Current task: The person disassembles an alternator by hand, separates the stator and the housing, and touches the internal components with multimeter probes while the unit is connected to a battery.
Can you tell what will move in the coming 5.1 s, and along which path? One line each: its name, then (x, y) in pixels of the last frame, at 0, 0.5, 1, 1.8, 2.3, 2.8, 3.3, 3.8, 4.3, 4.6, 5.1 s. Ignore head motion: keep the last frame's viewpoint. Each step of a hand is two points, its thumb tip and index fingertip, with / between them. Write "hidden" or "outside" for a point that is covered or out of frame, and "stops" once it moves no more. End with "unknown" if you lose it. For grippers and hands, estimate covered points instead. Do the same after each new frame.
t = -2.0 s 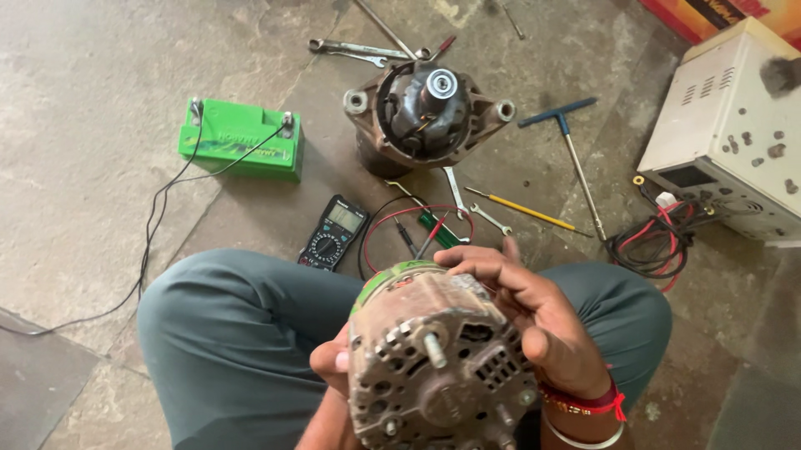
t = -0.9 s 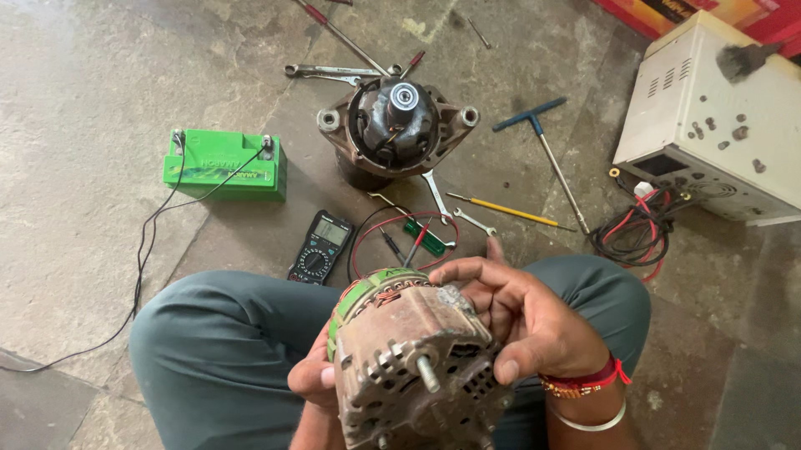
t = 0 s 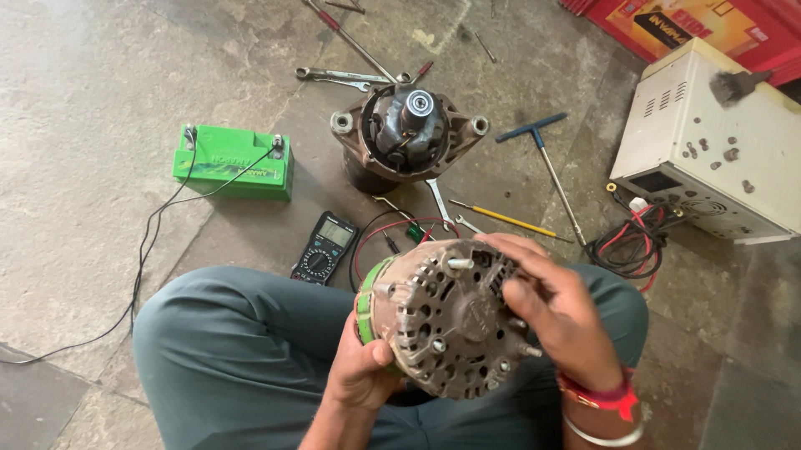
alternator housing with green-banded stator: (444, 319) (449, 314) (454, 315) (439, 312) (446, 329) (440, 330) (435, 327) (437, 329) (420, 326) (414, 308) (455, 294)
left hand: (383, 351)/(407, 274) (429, 335)/(439, 297) (444, 339)/(447, 299) (412, 305)/(438, 291) (399, 338)/(431, 345) (397, 335)/(427, 340) (394, 328)/(433, 328) (397, 324)/(435, 332) (345, 299)/(398, 276) (322, 289)/(379, 266) (368, 286)/(422, 270)
right hand: (503, 286)/(486, 239) (493, 394)/(510, 244) (503, 379)/(492, 253) (487, 341)/(470, 248) (498, 393)/(475, 251) (493, 400)/(472, 251) (499, 400)/(468, 260) (498, 397)/(464, 267) (489, 405)/(481, 253) (504, 299)/(484, 245) (532, 263)/(458, 247)

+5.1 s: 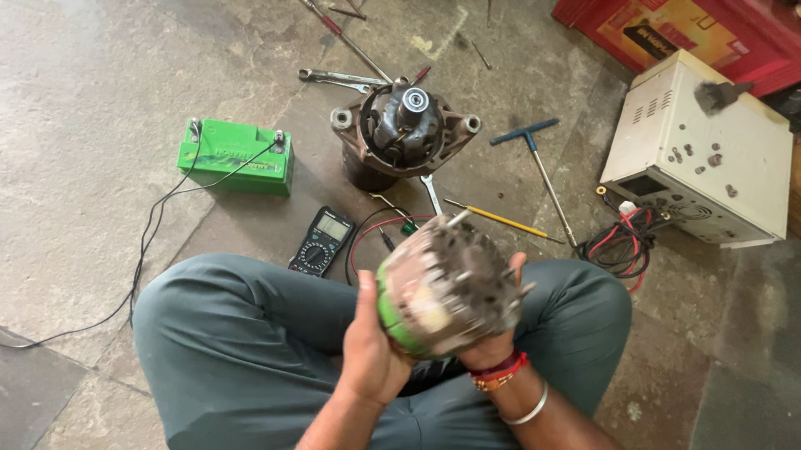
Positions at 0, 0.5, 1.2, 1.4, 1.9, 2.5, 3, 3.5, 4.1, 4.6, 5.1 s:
alternator housing with green-banded stator: (448, 288) (491, 268) (388, 120) (382, 21) (519, 82) (556, 90) (498, 75) (451, 62) (465, 50) (468, 51) (432, 67)
left hand: (367, 280)/(417, 266) (480, 358)/(424, 221) (398, 245)/(382, 133) (436, 172)/(370, 70) (489, 170)/(460, 17) (304, 15)/outside (466, 158)/(410, 10) (398, 91)/(377, 17) (418, 112)/(371, 14) (425, 140)/(377, 24) (394, 146)/(366, 44)
right hand: (520, 258)/(451, 244) (566, 261)/(498, 227) (617, 202)/(515, 89) (615, 118)/(521, 32) (598, 97)/(538, 49) (568, 91)/(508, 51) (569, 95)/(508, 49) (565, 74)/(490, 39) (580, 27)/(490, 8) (593, 26)/(498, 8) (540, 38)/(461, 23)

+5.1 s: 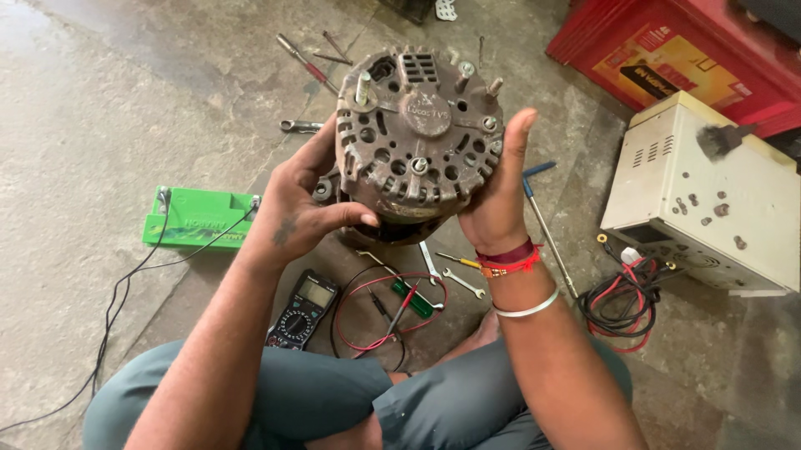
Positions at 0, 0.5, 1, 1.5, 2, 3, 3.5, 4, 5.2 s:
alternator housing with green-banded stator: (418, 138) (409, 146) (403, 153) (404, 166) (400, 167) (402, 172) (402, 176) (403, 178) (447, 171)
left hand: (377, 223)/(345, 109) (374, 222)/(352, 120) (361, 224)/(347, 124) (358, 231)/(353, 134) (353, 229)/(352, 136) (354, 232)/(356, 139) (355, 235)/(357, 142) (383, 258)/(336, 120) (403, 340)/(273, 60)
right hand: (536, 115)/(450, 87) (500, 116)/(433, 101) (481, 134)/(431, 124) (475, 152)/(447, 135) (469, 158)/(436, 149) (464, 161)/(439, 151) (459, 164)/(437, 147) (460, 175)/(453, 134) (634, 280)/(554, 103)

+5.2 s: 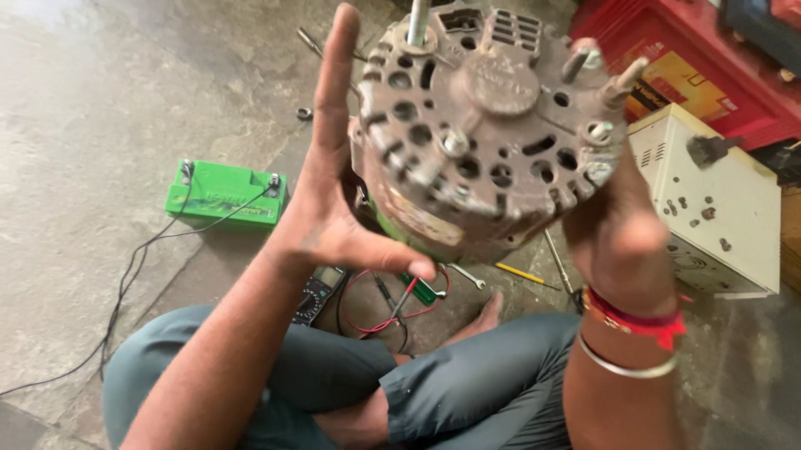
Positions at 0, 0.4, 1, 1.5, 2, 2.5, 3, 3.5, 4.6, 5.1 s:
alternator housing with green-banded stator: (486, 127) (482, 359) (444, 288) (461, 274) (456, 258) (447, 258) (455, 262) (456, 262) (468, 258) (439, 308)
left hand: (439, 280)/(335, 19) (364, 395)/(447, 308) (358, 323)/(435, 305) (425, 356)/(421, 309) (453, 333)/(453, 275) (531, 353)/(499, 289) (521, 349)/(494, 286) (498, 376)/(471, 314) (523, 418)/(539, 347) (416, 349)/(415, 272)
right hand: (652, 220)/(576, 78) (550, 449)/(569, 230) (496, 356)/(483, 240) (510, 329)/(477, 256) (498, 306)/(485, 238) (487, 316)/(467, 270) (496, 327)/(478, 273) (514, 327)/(502, 262) (503, 315)/(516, 245) (420, 381)/(549, 293)

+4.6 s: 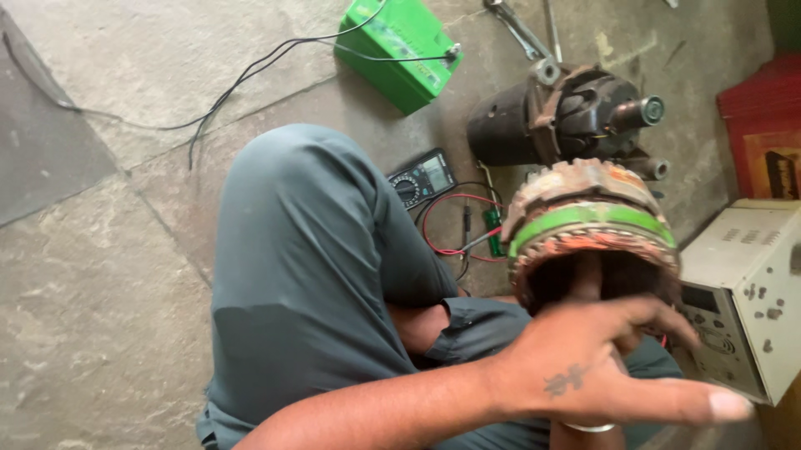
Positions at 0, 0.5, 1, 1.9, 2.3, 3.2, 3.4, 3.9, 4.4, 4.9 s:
alternator housing with green-banded stator: (592, 240) (590, 268) (587, 299) (553, 296) (567, 269) (578, 256) (575, 252) (575, 252) (571, 278) (570, 274)
left hand: (712, 406)/(667, 352) (566, 291)/(559, 223) (483, 287)/(540, 233) (451, 220)/(521, 209) (465, 215)/(530, 208) (512, 215)/(558, 200) (506, 208)/(550, 195) (537, 222)/(567, 203) (542, 280)/(567, 233) (537, 274)/(564, 231)
right hand: (624, 307)/(634, 254) (519, 323)/(741, 310) (564, 411)/(683, 380) (564, 360)/(575, 361) (564, 352)/(636, 329) (622, 318)/(647, 237) (612, 314)/(641, 236) (624, 297)/(620, 231) (640, 342)/(637, 233) (632, 331)/(640, 234)

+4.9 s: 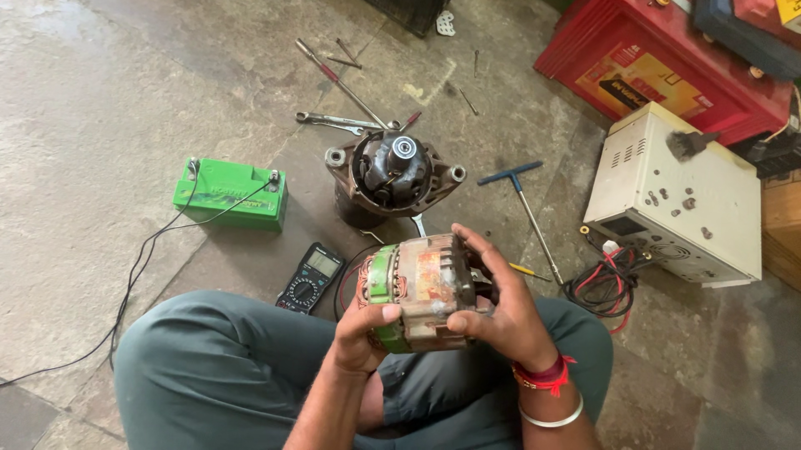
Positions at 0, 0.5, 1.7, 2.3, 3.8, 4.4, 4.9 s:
alternator housing with green-banded stator: (416, 294) (418, 289) (423, 300) (380, 299) (289, 271) hidden hidden
red multimeter probe: hidden hidden hidden (458, 249) (400, 277) (419, 273) (509, 341)
left hand: (391, 309)/(412, 257) (380, 299)/(405, 252) (346, 309)/(391, 272) (340, 320)/(384, 274) (246, 326)/(271, 251) unknown
right hand: (451, 320)/(455, 230) (473, 301)/(469, 222) (496, 270)/(425, 250) (466, 255)/(417, 240) (391, 303)/(389, 293) (419, 280)/(413, 280) (515, 355)/(495, 328)

